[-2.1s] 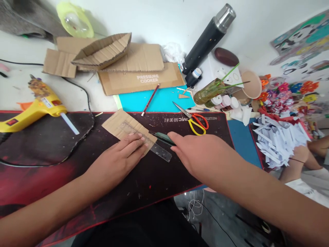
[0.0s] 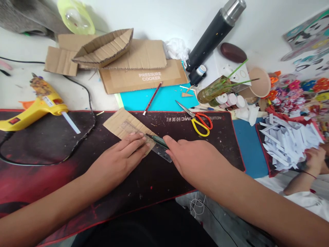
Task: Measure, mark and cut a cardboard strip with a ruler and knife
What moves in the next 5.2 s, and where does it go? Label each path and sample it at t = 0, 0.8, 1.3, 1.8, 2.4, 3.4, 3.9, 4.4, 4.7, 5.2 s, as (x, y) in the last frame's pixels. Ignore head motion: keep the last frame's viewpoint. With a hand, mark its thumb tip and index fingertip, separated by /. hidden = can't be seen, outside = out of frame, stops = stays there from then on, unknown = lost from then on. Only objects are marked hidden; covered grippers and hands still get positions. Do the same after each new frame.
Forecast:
clear plastic ruler: (147, 141) (149, 141) (149, 142) (149, 142) (149, 142) (149, 141) (149, 141) (145, 146) (147, 148) (152, 148)
dark green utility knife: (161, 141) (162, 142) (162, 144) (163, 142) (163, 141) (160, 141) (163, 144) (174, 136) (170, 123) (168, 115)
left hand: (137, 157)/(153, 146) (140, 156)/(151, 147) (138, 156)/(151, 146) (138, 156)/(150, 147) (137, 157)/(150, 147) (138, 156)/(151, 147) (139, 156)/(152, 146) (142, 154)/(149, 147) (144, 151)/(143, 137) (151, 148)/(141, 139)
right hand: (171, 151)/(166, 139) (185, 159)/(166, 138) (184, 163)/(167, 140) (176, 155)/(168, 142) (171, 151)/(169, 142) (180, 160)/(163, 137) (179, 158)/(168, 142) (179, 142)/(172, 132) (171, 127)/(167, 117) (173, 120)/(172, 110)

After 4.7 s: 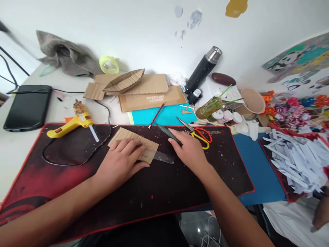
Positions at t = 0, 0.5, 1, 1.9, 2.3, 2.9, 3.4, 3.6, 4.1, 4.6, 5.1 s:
rectangular cardboard piece: (134, 141) (135, 142) (140, 147) (144, 139) (145, 141) (146, 145) (148, 145) (145, 148) (147, 149) (143, 151) (141, 151)
clear plastic ruler: (150, 154) (154, 155) (157, 162) stops
dark green utility knife: (171, 135) (169, 129) (164, 132) hidden hidden hidden hidden hidden hidden hidden hidden
left hand: (147, 160)/(148, 147) (154, 157)/(146, 149) (142, 146)/(143, 136) (149, 126)/(148, 124) (148, 128)/(149, 129) (153, 135)/(153, 131) (154, 134)/(153, 132) (153, 133)/(152, 132) (154, 135)/(153, 131) (154, 136)/(149, 133) (151, 136)/(147, 132)
right hand: (172, 138)/(169, 130) (174, 133)/(173, 125) (168, 132)/(164, 132) (157, 126)/(156, 131) (157, 127)/(155, 132) (155, 130)/(155, 135) (155, 129)/(155, 133) (154, 131)/(154, 135) (154, 131)/(154, 136) (150, 133)/(151, 137) (149, 133)/(151, 137)

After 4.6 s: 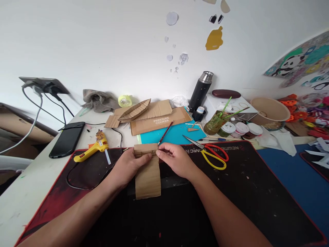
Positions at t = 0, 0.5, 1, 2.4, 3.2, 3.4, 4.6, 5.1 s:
rectangular cardboard piece: (148, 172) (147, 172) (148, 171) (148, 162) (148, 162) (148, 161) (146, 161) (145, 158)
left hand: (157, 154)/(155, 152) (155, 155)/(154, 152) (155, 152)/(154, 150) (148, 142)/(147, 141) (148, 142)/(148, 141) (148, 142)/(148, 141) (148, 141)/(147, 140) (146, 140)/(146, 141)

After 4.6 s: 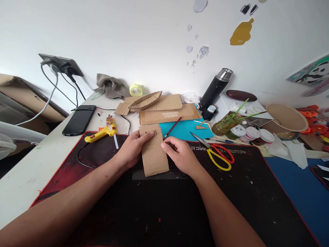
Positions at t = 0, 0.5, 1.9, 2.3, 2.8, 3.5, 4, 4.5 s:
rectangular cardboard piece: (153, 150) (153, 148) (157, 145) (157, 142) (157, 135) (161, 140) (161, 139) (163, 133)
left hand: (158, 132)/(155, 131) (156, 129)/(154, 131) (157, 134)/(155, 131) (155, 132)/(152, 128) (152, 130)/(148, 126) (156, 138)/(149, 134) (157, 139)/(152, 133) (146, 129)/(152, 126)
right hand: (161, 143)/(161, 148) (161, 143)/(161, 148) (165, 139)/(165, 144) (170, 135)/(169, 141) (173, 133)/(172, 137) (175, 132)/(174, 137) (176, 132)/(175, 136) (180, 128)/(178, 134)

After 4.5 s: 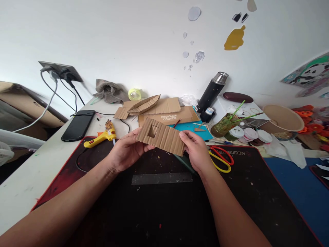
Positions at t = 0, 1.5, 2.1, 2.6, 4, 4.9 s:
rectangular cardboard piece: (162, 137) (154, 145) (158, 141) (159, 156) (163, 164) (160, 165)
left hand: (145, 133)/(151, 130) (150, 130)/(144, 133) (153, 134)/(148, 130) (162, 145)/(158, 142) (162, 147)/(155, 149) (161, 145)/(153, 150)
right hand: (179, 132)/(177, 137) (156, 150)/(156, 143) (166, 141)/(163, 144) (164, 142)/(164, 144) (156, 152)/(161, 153) (161, 149)/(163, 151)

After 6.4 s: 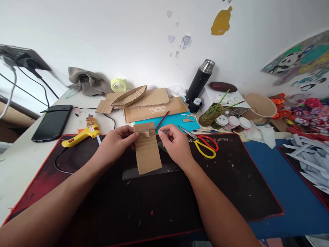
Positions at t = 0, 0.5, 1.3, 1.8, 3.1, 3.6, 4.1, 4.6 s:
dark green utility knife: hidden (169, 149) (181, 159) (156, 155) (146, 149) (145, 149) (143, 148) (145, 150)
left hand: (144, 134)/(138, 138) (141, 133)/(137, 132) (132, 143)/(135, 135) (129, 146)/(134, 142) (134, 147)/(136, 141) stops
right hand: (158, 133)/(159, 135) (166, 152)/(167, 143) (173, 146)/(174, 159) (157, 160)/(151, 149) (152, 156)/(148, 146) (154, 159)/(148, 147) (155, 158)/(146, 147) (157, 161)/(150, 149)

